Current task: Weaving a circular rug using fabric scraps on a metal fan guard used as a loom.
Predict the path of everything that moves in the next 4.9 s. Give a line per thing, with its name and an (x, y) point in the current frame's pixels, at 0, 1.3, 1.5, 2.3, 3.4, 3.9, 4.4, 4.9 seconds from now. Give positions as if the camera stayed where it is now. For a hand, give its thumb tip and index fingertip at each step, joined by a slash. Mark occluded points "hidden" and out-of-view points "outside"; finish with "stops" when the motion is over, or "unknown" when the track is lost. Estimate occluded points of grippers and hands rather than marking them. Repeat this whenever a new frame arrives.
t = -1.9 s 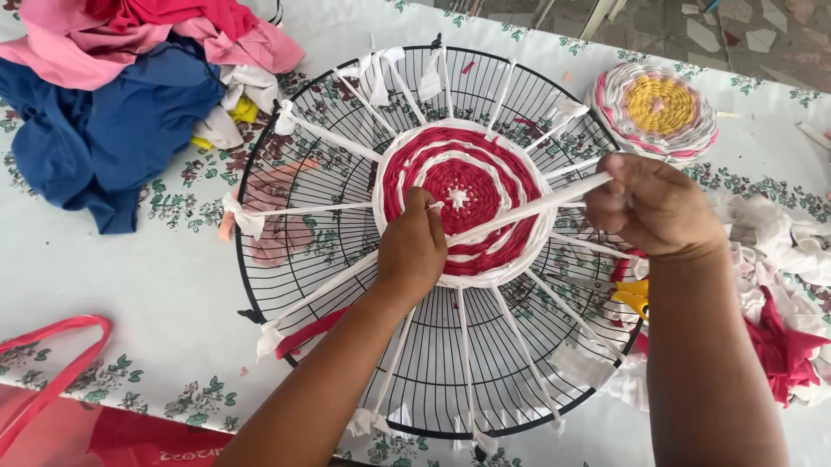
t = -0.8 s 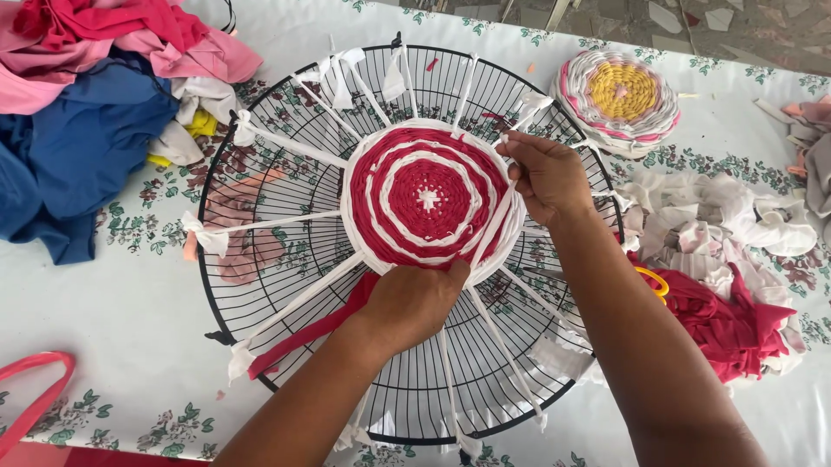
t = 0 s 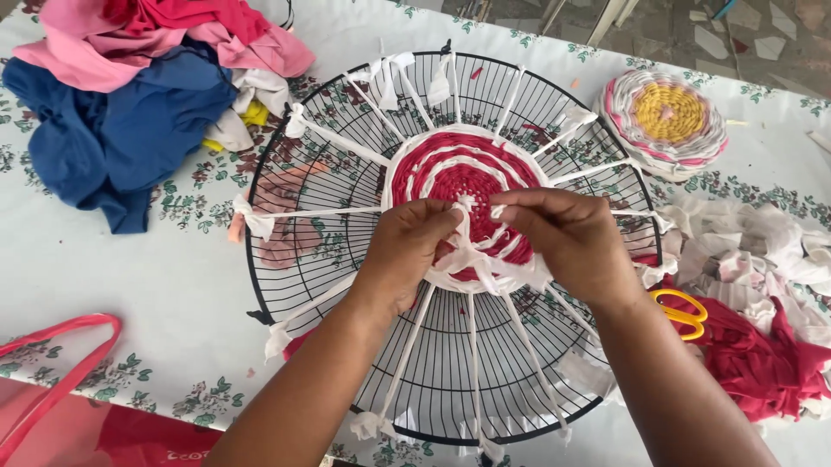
white fabric strip: (480, 259) (491, 276) (493, 280) (501, 285) (498, 277) (492, 258) (486, 262) (488, 238)
left hand: (455, 217)/(455, 217) (472, 251)/(461, 217) (473, 248)/(465, 212) (486, 247)/(495, 199) (495, 234)/(501, 240) (467, 205)/(473, 204) (474, 227)/(475, 226) (437, 194)/(431, 198)
right hand: (506, 218)/(500, 203) (490, 253)/(484, 236) (497, 255)/(489, 239) (499, 240)/(500, 232) (507, 246)/(504, 241) (510, 241)/(509, 237) (514, 228)/(517, 227) (519, 233)/(515, 230)

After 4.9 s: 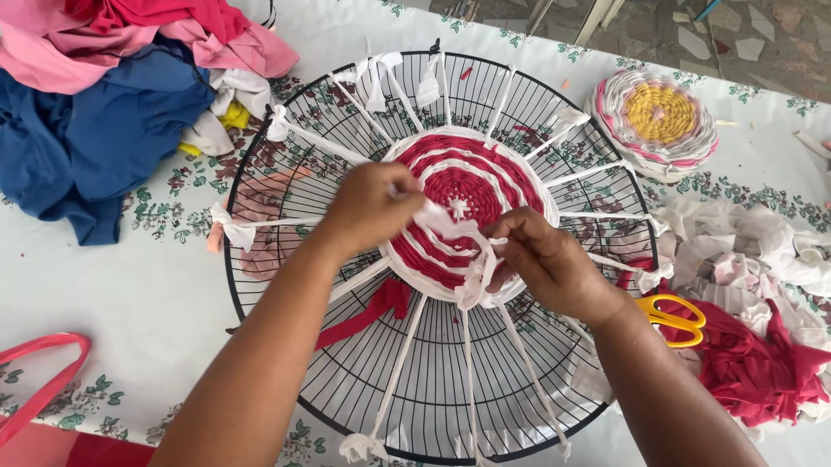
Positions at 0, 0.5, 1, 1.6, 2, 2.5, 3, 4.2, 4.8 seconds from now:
white fabric strip: (473, 249) (487, 260) (464, 250) (443, 216) (435, 239) (452, 250) (445, 262) (447, 266) (410, 210)
left hand: (419, 206)/(413, 210) (457, 216)/(466, 210) (450, 245)/(486, 191) (416, 198)/(424, 194) (467, 258)/(483, 233) (488, 267)/(481, 252) (461, 245)/(467, 246) (466, 242)/(467, 237) (477, 259)/(487, 252)
right hand: (503, 244)/(499, 241) (508, 249)/(508, 241) (496, 265)/(492, 262) (510, 268)/(491, 261) (499, 265)/(491, 263) (497, 257)/(495, 250) (477, 260)/(477, 248) (486, 248)/(488, 246) (499, 257)/(498, 242)

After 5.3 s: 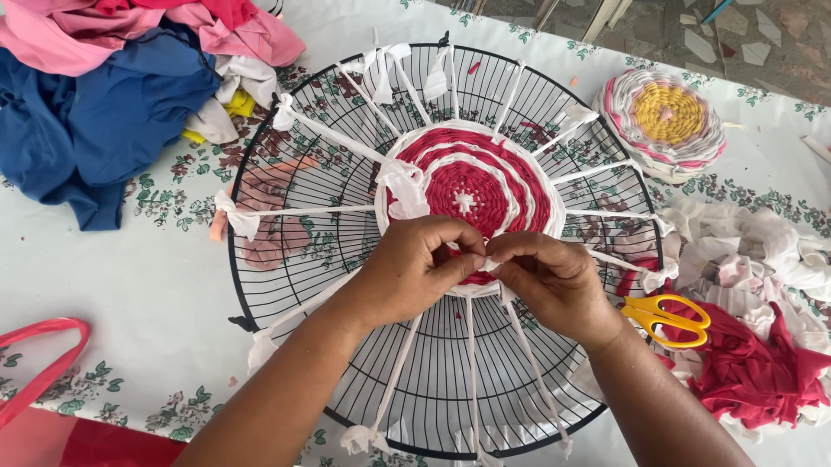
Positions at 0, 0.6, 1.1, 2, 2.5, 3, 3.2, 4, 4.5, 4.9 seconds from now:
white fabric strip: (409, 198) (391, 206) (384, 204) (381, 210) (385, 197) (398, 238) (398, 238) (382, 209) stops
left hand: (476, 262)/(481, 258) (459, 258)/(463, 266) (464, 273)/(463, 257) (455, 273)/(462, 269) (431, 259)/(423, 242) (406, 245)/(380, 230) (407, 241)/(384, 223) (462, 270)/(462, 265) (403, 285)/(410, 279) (386, 294)/(399, 279)
right hand: (495, 271)/(496, 262) (505, 266)/(500, 260) (494, 276)/(482, 274) (502, 246)/(495, 252) (487, 274)/(481, 272) (513, 275)/(502, 278) (515, 280)/(504, 285) (489, 274)/(477, 268) (458, 300)/(449, 289) (448, 296)/(447, 291)

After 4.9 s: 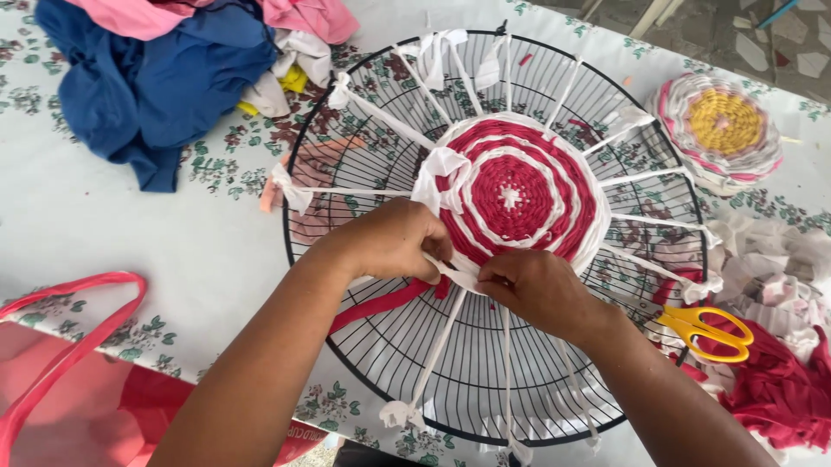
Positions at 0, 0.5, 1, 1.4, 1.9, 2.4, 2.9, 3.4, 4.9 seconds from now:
white fabric strip: (430, 192) (430, 208) (463, 226) (442, 280) (436, 252) (407, 208) (423, 118) (429, 143) (456, 149)
left hand: (428, 280)/(441, 267) (399, 254)/(434, 178) (452, 215)/(470, 205) (435, 263)/(436, 262) (427, 257)/(432, 211) (388, 168)/(401, 164) (391, 74)/(409, 56) (392, 137)/(391, 109) (426, 225)/(417, 208)
right hand: (488, 289)/(487, 284) (487, 286)/(484, 282) (485, 285)/(485, 280) (485, 286)/(486, 283) (483, 283)/(487, 285) (480, 277)/(482, 275) (461, 222)/(461, 209) (425, 123)/(431, 135) (495, 102)/(496, 94)

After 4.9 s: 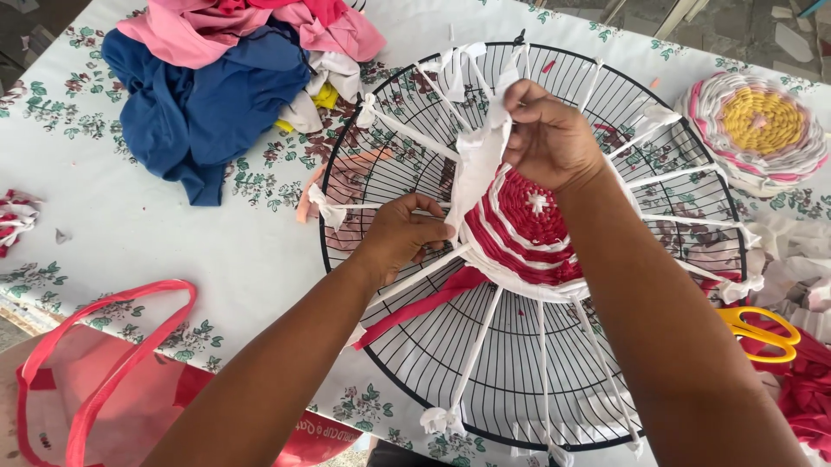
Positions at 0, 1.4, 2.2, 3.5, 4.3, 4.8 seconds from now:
white fabric strip: (478, 158) (469, 192) (475, 180) (469, 191) (451, 186) (475, 175)
left hand: (450, 234)/(441, 218) (433, 224)/(429, 221) (439, 204)/(437, 199) (437, 206)/(443, 199) (428, 200)/(434, 204) (426, 197)/(434, 199)
right hand: (515, 110)/(516, 103) (486, 256)/(493, 268) (512, 187)/(484, 151) (498, 185)/(486, 184) (468, 168)/(463, 166) (511, 187)/(505, 172)

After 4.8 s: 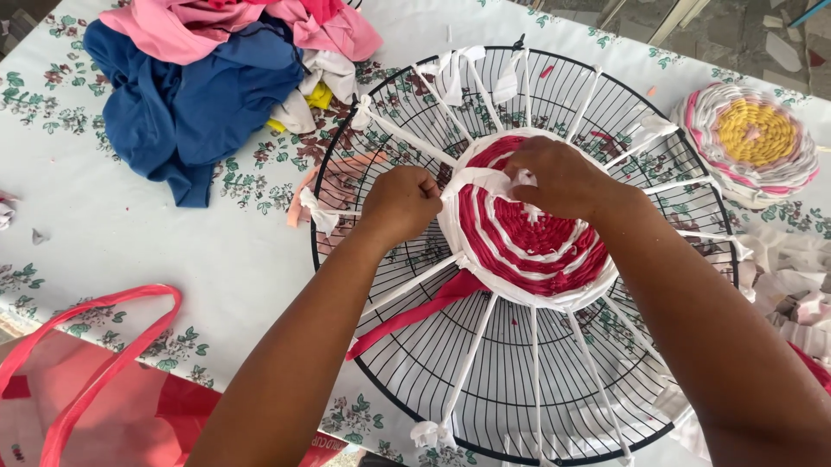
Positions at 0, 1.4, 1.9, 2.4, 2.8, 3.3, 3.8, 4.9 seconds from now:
white fabric strip: (478, 179) (436, 161) (522, 132) (465, 168) (454, 164) (449, 161) (445, 165) (447, 169)
left hand: (428, 199)/(436, 202) (430, 215)/(436, 209) (424, 210)/(422, 195) (425, 213)/(420, 195) (426, 207)/(421, 189) (435, 194)/(433, 192) (449, 207)/(435, 191) (434, 190)/(444, 189)
right hand: (514, 191)/(508, 176) (439, 154)/(421, 146) (598, 84)/(599, 79) (477, 167)/(481, 153) (474, 138)/(468, 136) (470, 126)/(458, 136) (459, 147)/(456, 144) (460, 146)/(457, 141)

